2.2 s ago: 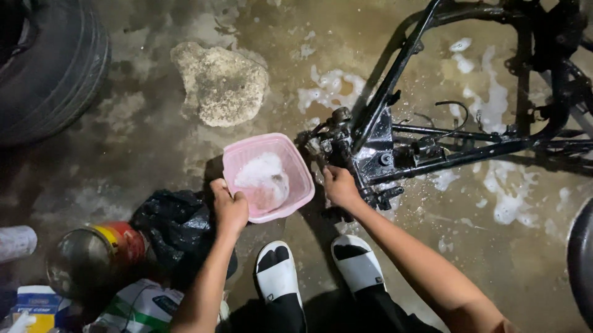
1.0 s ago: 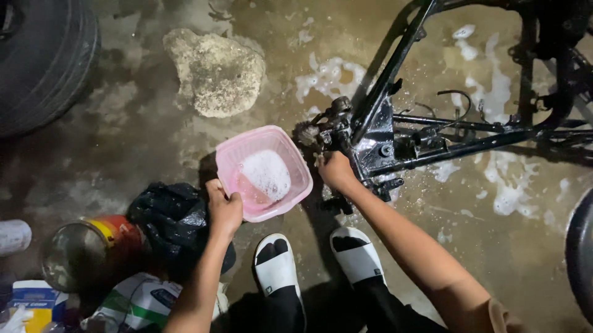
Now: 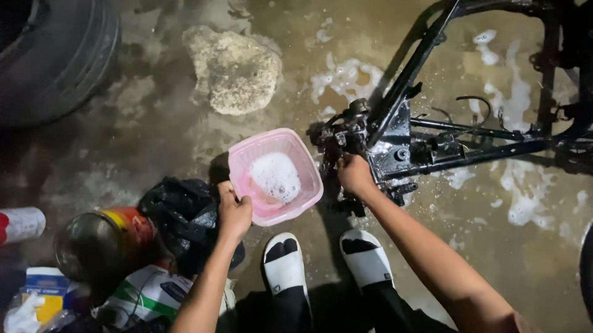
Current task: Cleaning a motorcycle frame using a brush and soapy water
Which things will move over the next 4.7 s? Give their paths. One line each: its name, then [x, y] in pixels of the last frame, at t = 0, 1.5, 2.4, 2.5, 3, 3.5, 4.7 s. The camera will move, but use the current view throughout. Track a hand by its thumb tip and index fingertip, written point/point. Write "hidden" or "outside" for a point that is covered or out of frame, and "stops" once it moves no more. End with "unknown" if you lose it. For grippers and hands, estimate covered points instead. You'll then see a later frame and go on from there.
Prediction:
pink plastic tub: [275, 177] [276, 179] [275, 177] [276, 180] [283, 179] [277, 173] [292, 172]
small cleaning brush: [342, 160] [338, 168] [330, 162] [332, 160] [313, 187] [338, 158] [364, 172]
left hand: [243, 195]/[235, 184] [244, 196]/[234, 185] [245, 197]/[235, 185] [245, 197]/[236, 185] [257, 196]/[249, 183] [245, 191]/[237, 181] [261, 192]/[254, 181]
right hand: [339, 160]/[340, 160] [336, 163]/[337, 164] [326, 162]/[326, 161] [329, 161]/[329, 161] [318, 209]/[316, 196] [338, 167]/[339, 163] [359, 184]/[358, 179]

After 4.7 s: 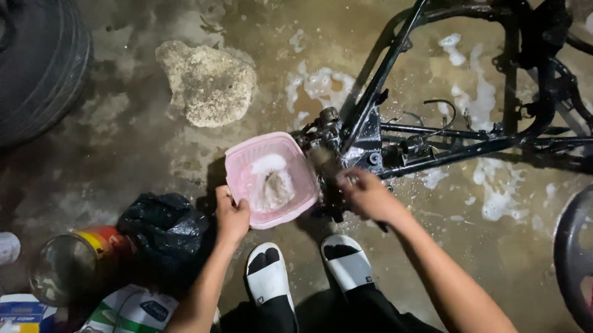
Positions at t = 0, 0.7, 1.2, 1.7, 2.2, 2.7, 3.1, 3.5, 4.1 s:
pink plastic tub: [271, 179] [276, 178] [276, 169] [269, 167] [253, 169] [251, 173] [272, 174] [276, 179] [269, 174]
small cleaning brush: [339, 177] [335, 158] [335, 154] [333, 152] [315, 155] [300, 156] [293, 185] [291, 197] [335, 154]
left hand: [242, 201]/[234, 191] [245, 197]/[238, 188] [245, 191]/[237, 182] [239, 191]/[231, 182] [226, 193]/[216, 185] [225, 199]/[216, 190] [245, 196]/[237, 185] [249, 200]/[241, 188] [239, 198]/[232, 188]
right hand: [335, 188]/[335, 184] [340, 159]/[337, 164] [340, 159]/[337, 162] [336, 158]/[333, 156] [314, 153]/[310, 153] [305, 170]/[303, 167] [294, 200]/[295, 194] [299, 197]/[299, 201] [334, 161]/[333, 161]

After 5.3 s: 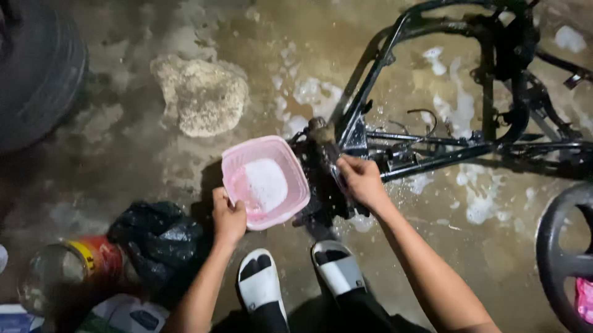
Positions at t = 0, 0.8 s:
right hand: [339, 165]/[336, 166] [328, 171]/[327, 171]

